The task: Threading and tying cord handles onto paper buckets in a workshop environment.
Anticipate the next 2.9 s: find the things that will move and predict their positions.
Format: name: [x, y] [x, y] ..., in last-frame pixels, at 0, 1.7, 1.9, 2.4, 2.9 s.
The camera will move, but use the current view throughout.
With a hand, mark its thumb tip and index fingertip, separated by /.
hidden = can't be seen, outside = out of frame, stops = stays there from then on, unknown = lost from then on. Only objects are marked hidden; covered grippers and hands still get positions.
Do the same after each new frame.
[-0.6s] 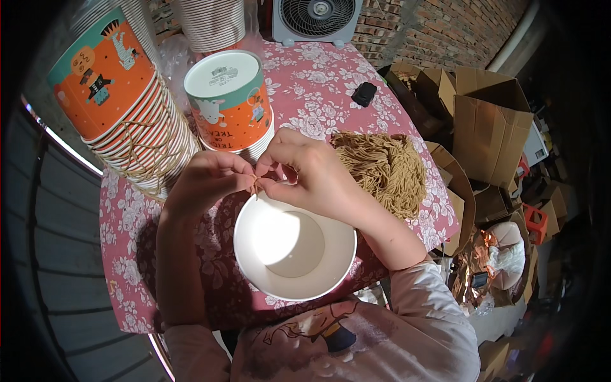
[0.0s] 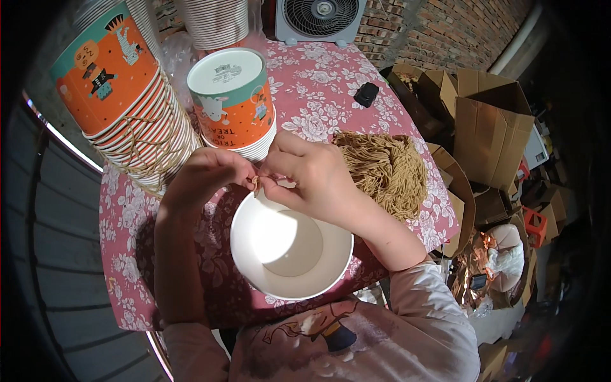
tan cord: [256, 184] [255, 181] [257, 181] [249, 174] [259, 180]
left hand: [240, 170]/[249, 176] [245, 169]/[249, 172] [247, 174]/[250, 166] [241, 161]/[245, 155] [245, 149]/[255, 140]
right hand: [269, 181]/[272, 174] [274, 175]/[272, 166] [274, 179]/[275, 167] [271, 175]/[273, 157] [266, 174]/[274, 167]

